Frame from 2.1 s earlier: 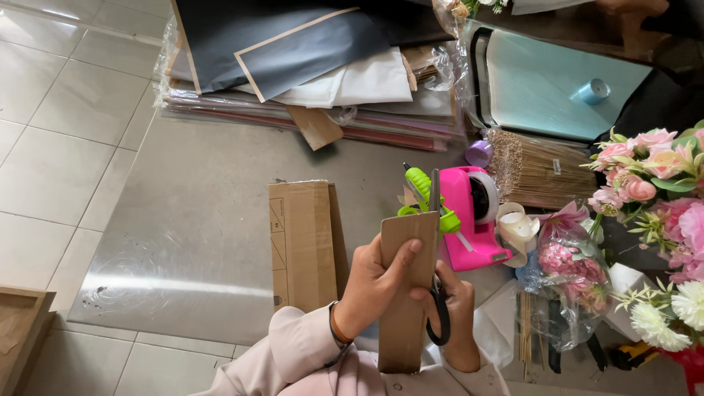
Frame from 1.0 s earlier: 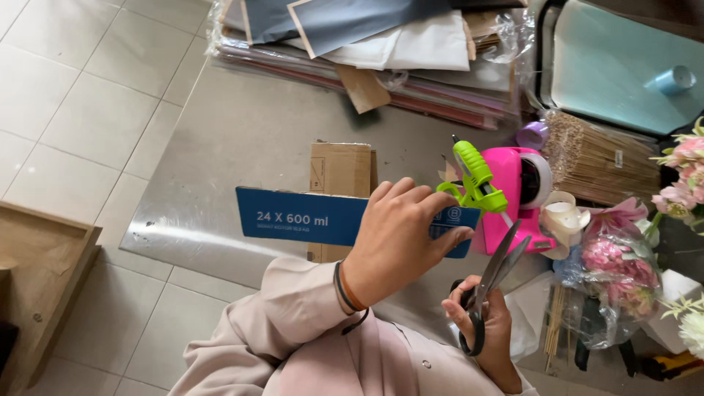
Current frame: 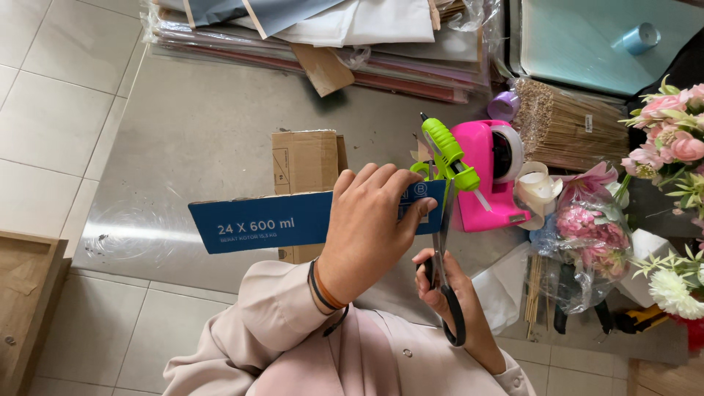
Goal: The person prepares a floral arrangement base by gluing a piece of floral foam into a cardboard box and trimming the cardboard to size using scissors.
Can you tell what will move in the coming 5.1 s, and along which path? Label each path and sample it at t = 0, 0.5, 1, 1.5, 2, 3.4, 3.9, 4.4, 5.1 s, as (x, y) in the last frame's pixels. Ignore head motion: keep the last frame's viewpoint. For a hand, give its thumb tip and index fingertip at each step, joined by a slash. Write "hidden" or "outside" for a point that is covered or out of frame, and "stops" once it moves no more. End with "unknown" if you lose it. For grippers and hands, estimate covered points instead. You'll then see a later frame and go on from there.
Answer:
blue printed cardboard strip: (317, 218) (319, 218) (321, 221) (320, 224) (321, 227) (347, 253) (347, 253) (347, 253) (368, 222)
black-handled scissors: (440, 259) (435, 263) (442, 259) (442, 256) (445, 256) (426, 257) stops
cardboard box with white foam block: (307, 178) (307, 178) (307, 178) (307, 178) (307, 178) (307, 178) (307, 178) (307, 178) (318, 204)
left hand: (434, 206)/(420, 191) (434, 211)/(421, 199) (436, 210)/(422, 193) (431, 205)/(418, 191) (434, 209)/(420, 193) (411, 255)/(416, 214) (291, 182)/(273, 161) (295, 152)/(271, 121) (308, 161)/(298, 153)
right hand: (430, 297)/(416, 268) (439, 304)/(412, 271) (440, 294)/(420, 267) (424, 284)/(425, 275) (423, 287)/(429, 280) (440, 251)/(457, 231) (443, 183)/(455, 170) (432, 192)/(463, 177) (374, 274)/(385, 235)

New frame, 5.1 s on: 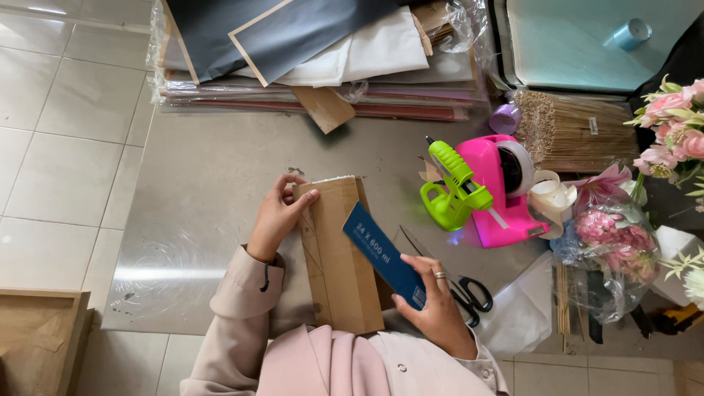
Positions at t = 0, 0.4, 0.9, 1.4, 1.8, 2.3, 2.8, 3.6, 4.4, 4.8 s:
blue printed cardboard strip: (386, 256) (388, 246) (369, 282) stops
cardboard box with white foam block: (339, 255) (319, 267) (224, 182) (280, 228) (302, 215) (270, 170) (294, 201) (253, 255) (259, 251) (242, 252)
lime green glue gun: (453, 187) (453, 187) (453, 187) (453, 187) (453, 187) (453, 187) (477, 196) (430, 265) (436, 272) (427, 275)
left hand: (318, 199)/(307, 191) (308, 214)/(291, 185) (246, 221)/(198, 162) (302, 278)/(284, 197) (331, 271)/(291, 168) (245, 200)/(215, 153) (276, 177)/(284, 140) (279, 221)/(299, 161) (279, 219)/(298, 160) (264, 220)/(286, 159)
right hand: (396, 303)/(403, 263) (393, 290)/(403, 262) (372, 274)/(389, 234) (341, 280)/(366, 179) (351, 260)/(380, 189) (449, 239)/(479, 238) (461, 217)/(462, 185) (420, 279)/(412, 285) (429, 288)/(418, 283) (423, 289)/(418, 299)

